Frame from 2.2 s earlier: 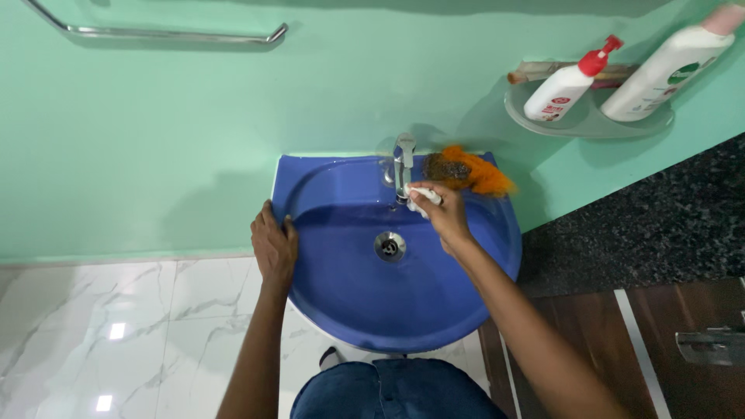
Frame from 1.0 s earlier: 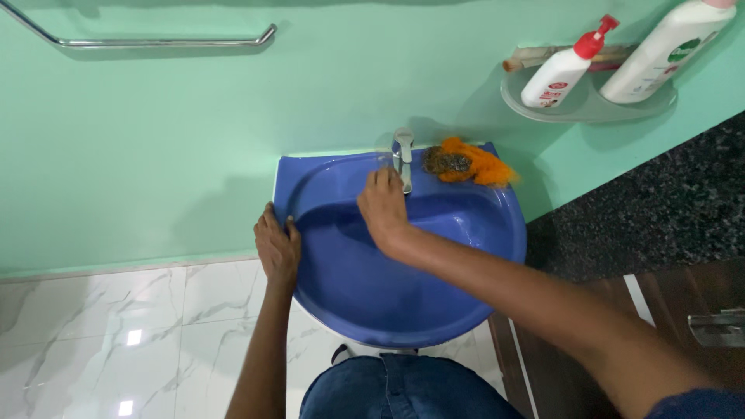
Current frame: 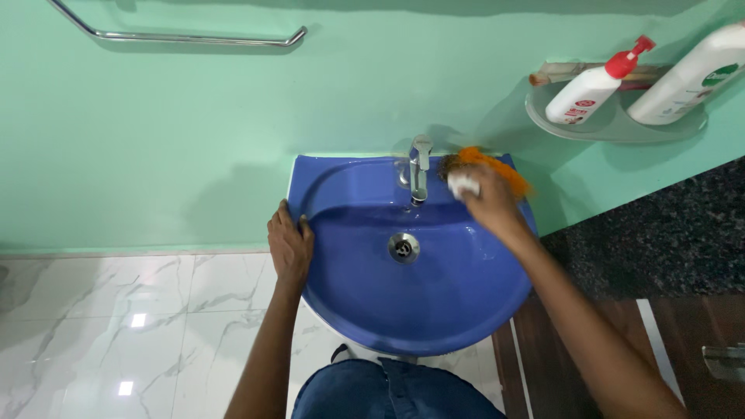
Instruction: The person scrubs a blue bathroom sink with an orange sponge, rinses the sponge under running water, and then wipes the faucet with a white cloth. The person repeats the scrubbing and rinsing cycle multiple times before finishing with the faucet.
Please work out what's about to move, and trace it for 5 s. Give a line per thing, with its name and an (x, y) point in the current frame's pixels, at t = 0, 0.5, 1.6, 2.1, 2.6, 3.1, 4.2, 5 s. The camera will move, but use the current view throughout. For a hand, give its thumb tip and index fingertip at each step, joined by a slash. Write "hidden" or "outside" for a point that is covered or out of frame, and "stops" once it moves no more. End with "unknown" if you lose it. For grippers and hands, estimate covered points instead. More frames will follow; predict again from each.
white cloth: (462, 183) (437, 158) (395, 121) (405, 148) (404, 152) (407, 167) (435, 171) (402, 202)
right hand: (462, 195)/(455, 178) (434, 165)/(431, 142) (407, 151)/(398, 132) (386, 182)/(385, 175) (395, 185)/(394, 173) (398, 203)/(395, 192) (426, 178)/(430, 162) (403, 218)/(392, 207)

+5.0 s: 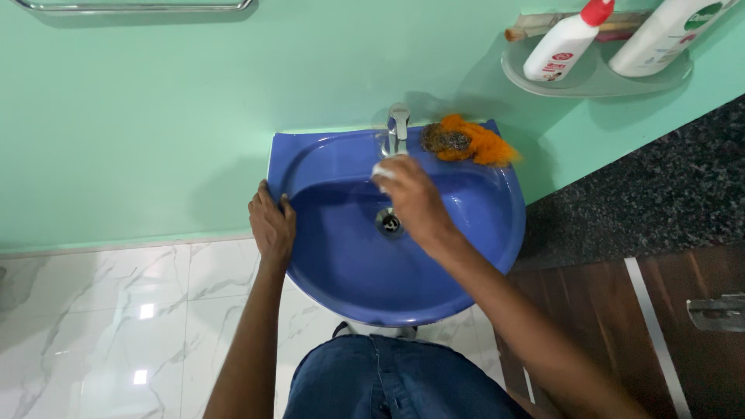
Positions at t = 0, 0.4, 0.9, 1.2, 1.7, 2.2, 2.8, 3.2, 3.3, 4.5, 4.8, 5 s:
white cloth: (383, 173) (430, 165) (428, 137) (411, 149) (398, 145) (392, 119) (404, 114) (412, 127) (404, 129) (422, 151) (410, 160) (425, 161)
right hand: (385, 191)/(373, 179) (425, 178)/(411, 174) (421, 143)/(419, 126) (408, 150)/(402, 137) (405, 141)/(391, 136) (407, 126)/(388, 115) (413, 120)/(398, 108) (419, 136)/(401, 126) (412, 133)/(397, 119) (420, 148)/(414, 130) (407, 166)/(402, 149) (428, 164)/(418, 148)

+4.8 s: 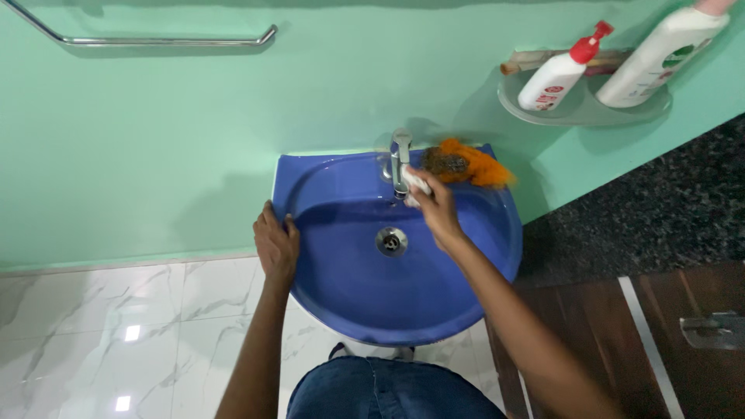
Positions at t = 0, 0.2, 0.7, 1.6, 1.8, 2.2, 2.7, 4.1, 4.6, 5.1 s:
white cloth: (414, 184) (429, 185) (426, 175) (409, 154) (409, 139) (411, 142) (408, 157) (407, 155) (404, 146) (406, 149)
right hand: (412, 190)/(407, 173) (432, 188)/(423, 172) (424, 180)/(416, 164) (414, 157)/(403, 147) (415, 146)/(405, 134) (417, 148)/(407, 136) (417, 165)/(404, 156) (411, 156)/(404, 146) (409, 149)/(400, 140) (411, 154)/(402, 143)

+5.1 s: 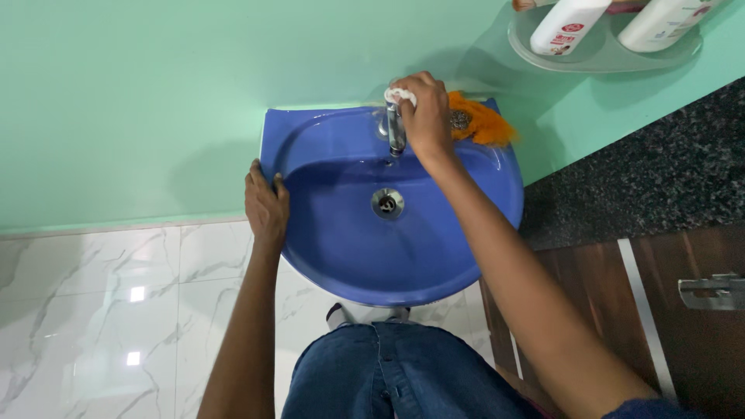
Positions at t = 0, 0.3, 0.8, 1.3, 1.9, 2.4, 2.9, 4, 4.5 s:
white cloth: (399, 95) (402, 98) (401, 88) (399, 93) (403, 112) (404, 91) (401, 94) (402, 95) (406, 107)

